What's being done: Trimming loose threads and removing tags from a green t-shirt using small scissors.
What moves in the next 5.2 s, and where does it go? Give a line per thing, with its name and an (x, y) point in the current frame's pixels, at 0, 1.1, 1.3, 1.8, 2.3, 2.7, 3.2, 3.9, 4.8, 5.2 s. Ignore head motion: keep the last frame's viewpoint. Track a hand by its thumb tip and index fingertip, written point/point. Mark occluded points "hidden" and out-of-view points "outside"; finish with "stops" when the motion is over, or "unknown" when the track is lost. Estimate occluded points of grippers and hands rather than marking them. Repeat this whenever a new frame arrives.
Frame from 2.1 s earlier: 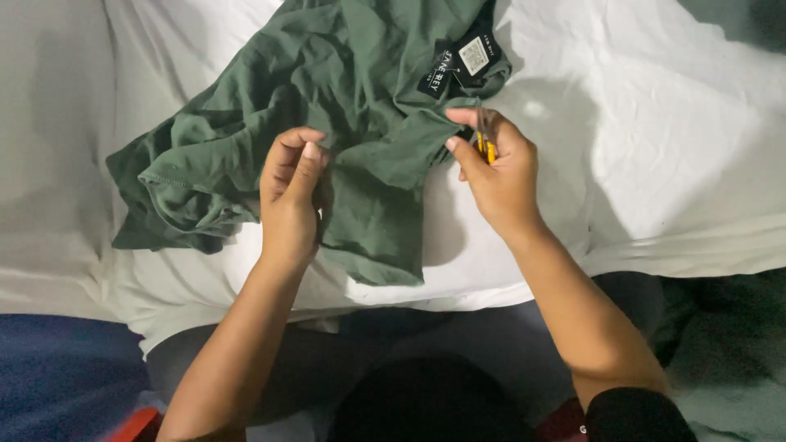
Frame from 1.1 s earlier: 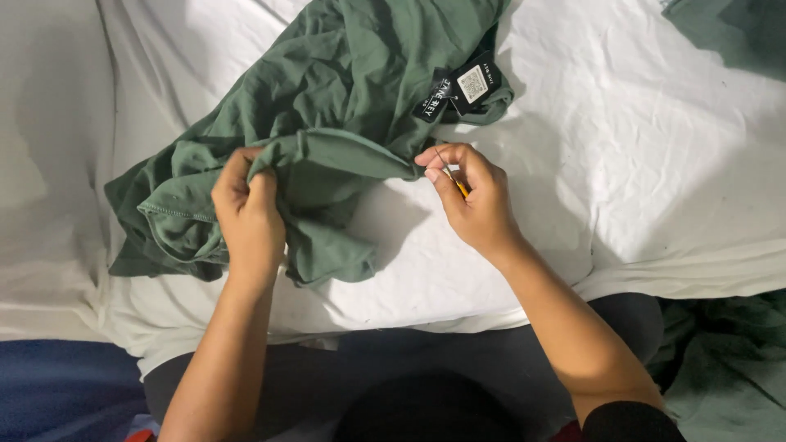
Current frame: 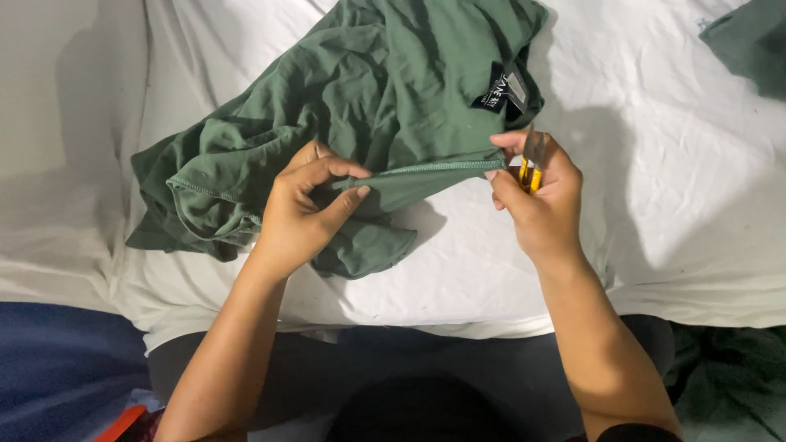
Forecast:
green t-shirt: (350, 129) (355, 117) (353, 119) (353, 124) (352, 137) (355, 150) (350, 142) (340, 145) stops
small yellow thread scissors: (532, 166) (476, 171) (496, 168) (502, 154) (506, 152) (573, 145) (511, 190) (475, 236) (502, 218) (525, 201)
left hand: (367, 187)/(366, 172) (379, 194)/(377, 190) (374, 197)/(370, 188) (395, 209)/(396, 210) (330, 176)/(344, 185) (336, 166)/(328, 153) (408, 220)/(404, 166) (432, 218)/(424, 206) (413, 202)/(416, 195) (397, 200)/(405, 196)
right hand: (496, 174)/(500, 141) (444, 185)/(474, 125) (448, 189)/(469, 132) (476, 148)/(480, 116) (486, 140)/(484, 138) (540, 139)/(534, 128) (483, 193)/(471, 183) (445, 206)/(442, 208) (461, 205)/(466, 196) (488, 190)/(487, 197)

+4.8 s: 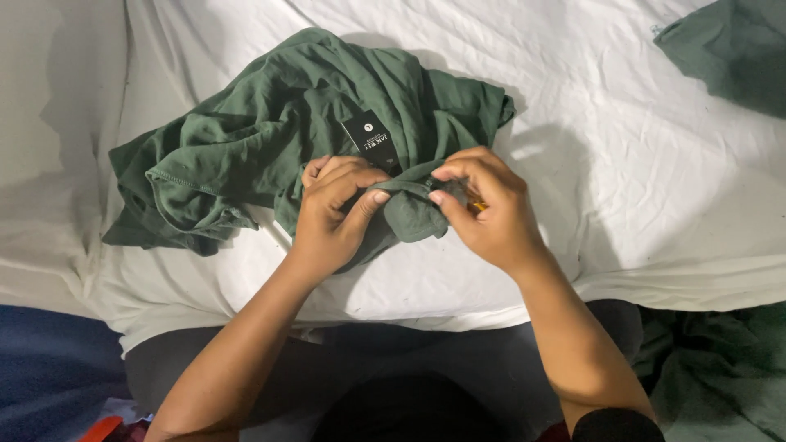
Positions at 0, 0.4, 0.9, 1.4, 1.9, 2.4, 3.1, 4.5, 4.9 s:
small yellow thread scissors: (474, 203) (494, 185) (457, 208) (452, 220) (439, 188) (418, 201) (423, 196) (445, 191) (457, 214)
left hand: (389, 188)/(392, 182) (374, 187)/(382, 183) (411, 217)/(398, 183) (409, 221)/(402, 192) (394, 202)/(381, 174) (394, 198)/(378, 172) (394, 197)/(379, 174) (382, 205)/(379, 179) (391, 218)/(382, 191)
right hand: (435, 191)/(440, 183) (460, 176)/(460, 183) (410, 206)/(417, 205) (414, 207)/(419, 200) (439, 197)/(433, 169) (416, 210)/(418, 188) (422, 205)/(425, 190) (425, 203)/(435, 181) (424, 204)/(426, 199)

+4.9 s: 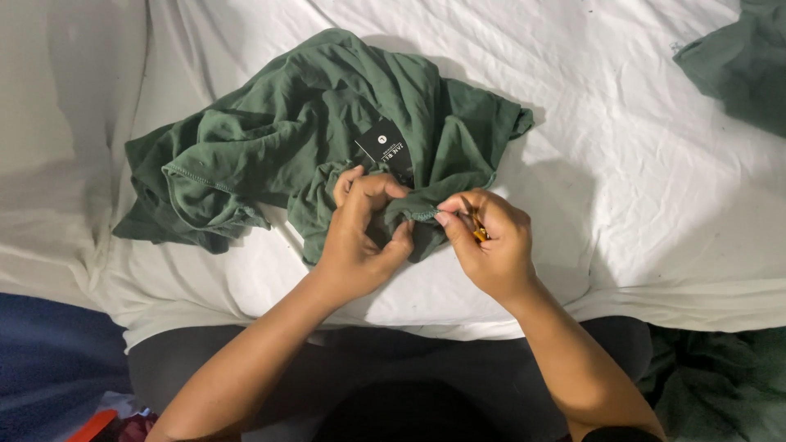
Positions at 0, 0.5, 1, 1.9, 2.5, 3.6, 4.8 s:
small yellow thread scissors: (475, 226) (506, 207) (484, 216) (481, 193) (470, 216) (464, 191) (443, 213)
left hand: (407, 226)/(401, 199) (412, 225)/(407, 187) (418, 220)/(409, 184) (425, 220)/(424, 208) (430, 221)/(426, 204) (419, 215)/(420, 201) (414, 216)/(415, 206)
right hand: (442, 214)/(444, 209) (476, 209)/(476, 230) (447, 201)/(445, 203) (453, 194)/(449, 200) (446, 209)/(442, 215) (468, 204)/(455, 175) (456, 222)/(438, 200)

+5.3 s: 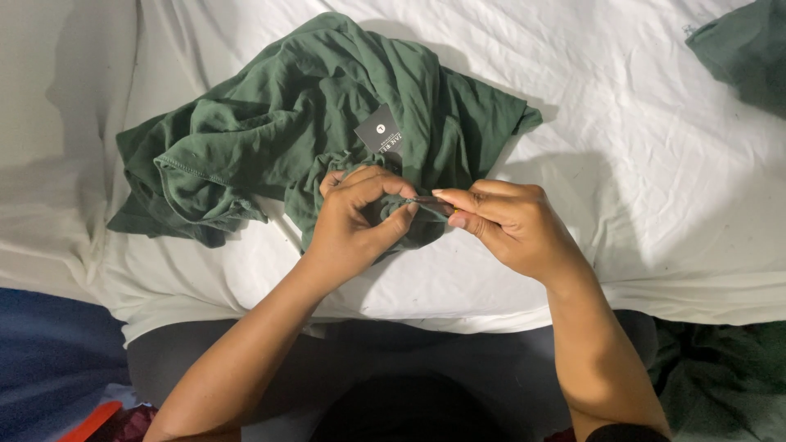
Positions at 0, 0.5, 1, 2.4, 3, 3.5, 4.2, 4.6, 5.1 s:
green t-shirt: (325, 123) (325, 122) (325, 123) (325, 122) (344, 134) (343, 133) (341, 136) (349, 136) (363, 124)
small yellow thread scissors: (440, 205) (440, 204) (445, 203) (473, 192) (569, 138) (559, 161) (457, 221) (578, 169) (650, 152)
left hand: (414, 209)/(414, 199) (415, 210)/(415, 199) (414, 209)/(415, 199) (421, 213)/(421, 189) (378, 184)/(364, 142) (382, 191)/(372, 170) (366, 243)/(363, 170) (309, 173)/(295, 142) (254, 150)/(263, 134)
right hand: (454, 210)/(435, 191) (451, 211)/(433, 192) (454, 211)/(439, 190) (453, 211)/(452, 175) (543, 135)/(543, 126) (527, 148)/(518, 137) (428, 237)/(424, 190) (525, 165)/(548, 138) (608, 130)/(621, 114)

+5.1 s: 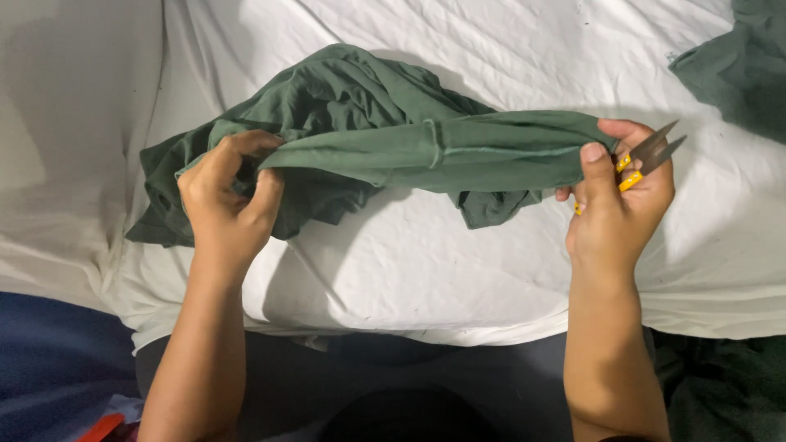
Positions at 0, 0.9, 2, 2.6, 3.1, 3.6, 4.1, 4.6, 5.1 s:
green t-shirt: (368, 141) (348, 152) (357, 150) (355, 151) (360, 149) (367, 148) (363, 142) (349, 145) (360, 150)
small yellow thread scissors: (632, 166) (507, 213) (456, 245) (473, 212) (485, 188) (556, 172) (576, 177) (551, 210) (533, 194)
left hand: (269, 164)/(278, 150) (355, 202)/(360, 223) (411, 247)/(415, 234) (409, 241)/(414, 233) (342, 203)/(349, 193) (326, 177)/(324, 167) (296, 153)/(282, 144) (369, 232)/(364, 213) (409, 267)/(415, 250)
right hand: (593, 146)/(605, 132) (495, 178)/(488, 179) (438, 225)/(433, 234) (451, 235)/(446, 243) (465, 186)/(472, 161) (525, 159)/(523, 152) (556, 152)/(555, 148) (519, 177)/(522, 161) (505, 184)/(504, 175)

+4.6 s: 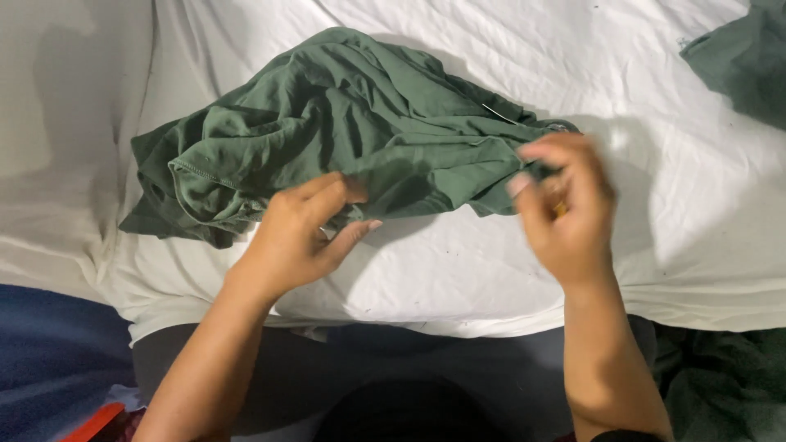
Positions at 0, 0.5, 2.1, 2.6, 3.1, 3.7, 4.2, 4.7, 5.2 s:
green t-shirt: (350, 135) (362, 140) (369, 29) (379, 122) (366, 110) (372, 127) (360, 135) stops
small yellow thread scissors: (559, 204) (540, 187) (676, 82) (520, 249) (518, 204) (506, 247) (514, 210) (503, 212) (484, 238)
left hand: (371, 225)/(366, 205) (411, 261)/(418, 244) outside (245, 180)/(242, 183) (400, 250)/(401, 220) (396, 272)/(371, 256) (316, 211)/(319, 189) (375, 270)/(381, 242) (326, 226)/(328, 202)
right hand: (527, 169)/(530, 153) (511, 176)/(510, 167) (721, 3)/(772, 2) (493, 266)/(504, 260) (506, 219)/(513, 211) (479, 255)/(479, 244) (494, 220)/(500, 207) (477, 212)/(478, 197) (451, 254)/(458, 231)

